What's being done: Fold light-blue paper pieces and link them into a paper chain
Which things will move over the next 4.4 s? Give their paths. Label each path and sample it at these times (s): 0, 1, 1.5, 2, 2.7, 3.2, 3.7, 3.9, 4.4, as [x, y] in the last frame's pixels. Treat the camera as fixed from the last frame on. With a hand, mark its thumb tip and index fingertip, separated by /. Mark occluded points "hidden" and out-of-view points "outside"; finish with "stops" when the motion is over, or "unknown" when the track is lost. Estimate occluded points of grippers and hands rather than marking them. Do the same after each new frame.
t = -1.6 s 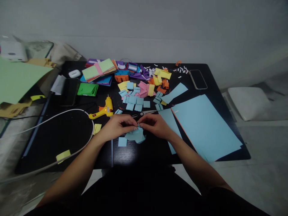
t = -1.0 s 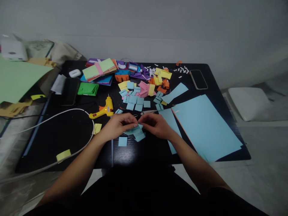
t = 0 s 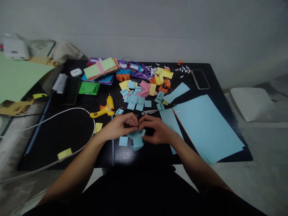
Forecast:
light-blue creased paper cutout: [137, 137] [136, 137] [138, 126] [138, 128] [140, 118] stops
left hand: [138, 130]/[136, 126] [136, 128]/[137, 130] [135, 129]/[135, 124] [137, 130]/[137, 129] [139, 118]/[135, 116] [140, 118]/[134, 115] [140, 118]/[134, 114] [140, 119]/[134, 115] [140, 117]/[136, 112]
right hand: [142, 135]/[140, 133] [140, 133]/[139, 132] [142, 126]/[143, 125] [144, 127]/[143, 128] [139, 120]/[144, 114] [140, 120]/[144, 112] [141, 119]/[145, 111] [142, 119]/[144, 112] [141, 117]/[143, 117]

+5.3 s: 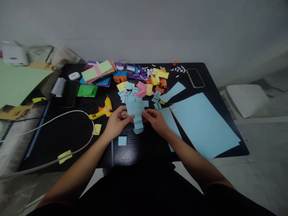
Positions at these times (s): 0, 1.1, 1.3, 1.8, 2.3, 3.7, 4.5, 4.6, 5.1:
light-blue creased paper cutout: [136, 114] [134, 111] [135, 111] [135, 115] [135, 115] [138, 120] stops
left hand: [135, 116]/[132, 111] [130, 109]/[126, 101] [131, 110]/[128, 102] [132, 110]/[130, 110] [131, 110]/[130, 111] [135, 119]/[136, 120] [136, 120]/[136, 120] [137, 121]/[136, 121] [135, 117]/[134, 119]
right hand: [140, 113]/[141, 117] [138, 120]/[139, 118] [137, 120]/[139, 117] [137, 120]/[139, 116] [138, 120]/[139, 116] [141, 114]/[142, 113] [141, 113]/[142, 113] stops

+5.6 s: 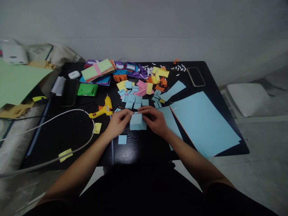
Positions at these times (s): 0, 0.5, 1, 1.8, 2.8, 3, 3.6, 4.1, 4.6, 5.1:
light-blue creased paper cutout: [138, 122] [139, 122] [138, 116] [136, 120] [137, 113] [136, 112] [136, 110] [136, 111] [135, 110] [136, 116]
left hand: [133, 113]/[134, 117] [136, 114]/[131, 114] [135, 113]/[131, 110] [136, 114]/[132, 110] [130, 111]/[124, 110] [131, 113]/[125, 111] [130, 110]/[127, 109] [128, 109]/[125, 109] [127, 110]/[125, 109] [130, 112]/[129, 112]
right hand: [140, 116]/[138, 115] [137, 116]/[142, 113] [140, 115]/[142, 112] [138, 117]/[138, 116] [142, 117]/[141, 105] [140, 119]/[141, 108] [143, 113]/[143, 106] [144, 113]/[143, 106] [144, 112]/[145, 101] [139, 116]/[139, 114]

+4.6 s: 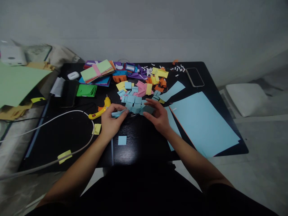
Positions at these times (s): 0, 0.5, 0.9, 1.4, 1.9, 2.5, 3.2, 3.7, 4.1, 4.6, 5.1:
light-blue creased paper cutout: [135, 110] [136, 117] [136, 118] [132, 121] [133, 117] [137, 116] [137, 116] [136, 114] [137, 114] [138, 112] [137, 117]
left hand: [127, 110]/[125, 109] [130, 113]/[129, 112] [132, 114]/[131, 113] [132, 114]/[129, 113] [132, 113]/[126, 113] [130, 114]/[128, 113] [134, 117]/[134, 114] [133, 114]/[132, 113] [135, 119]/[133, 115] [136, 117]/[131, 114] [135, 115]/[131, 112]
right hand: [143, 113]/[145, 101] [139, 117]/[139, 115] [138, 118]/[139, 117] [139, 118]/[137, 116] [138, 123]/[138, 120] [142, 117]/[141, 116] [138, 117]/[139, 112] [135, 123]/[138, 115] [138, 117]/[141, 115] stops

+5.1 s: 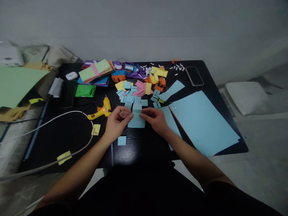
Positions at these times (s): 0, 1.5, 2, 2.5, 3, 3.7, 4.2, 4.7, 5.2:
light-blue creased paper cutout: [137, 117] [136, 113] [130, 108] [131, 108] [131, 109] [137, 113] [138, 114] [136, 113] [137, 116]
left hand: [134, 115]/[130, 112] [134, 114]/[133, 115] [130, 111]/[128, 112] [130, 112]/[130, 112] [131, 111]/[129, 112] [137, 116]/[134, 118] [137, 118]/[136, 112] [136, 118]/[131, 111] [137, 117]/[134, 114]

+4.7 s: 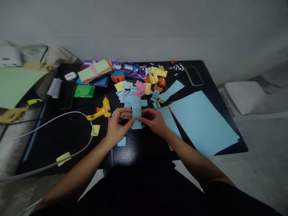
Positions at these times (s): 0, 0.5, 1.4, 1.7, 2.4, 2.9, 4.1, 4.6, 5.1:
light-blue creased paper cutout: [136, 113] [137, 116] [136, 122] [134, 120] [136, 116] [136, 113] [138, 127] [135, 128] [134, 127]
left hand: [136, 118]/[131, 111] [137, 118]/[134, 115] [133, 118]/[136, 117] [131, 116]/[132, 116] [132, 116]/[132, 117] [137, 119]/[137, 119] [131, 117]/[136, 117] [135, 118]/[135, 118] [134, 116]/[135, 115]
right hand: [136, 119]/[138, 114] [136, 118]/[140, 116] [138, 118]/[138, 119] [141, 115]/[140, 115] [141, 114]/[139, 114] [138, 115]/[139, 111] stops

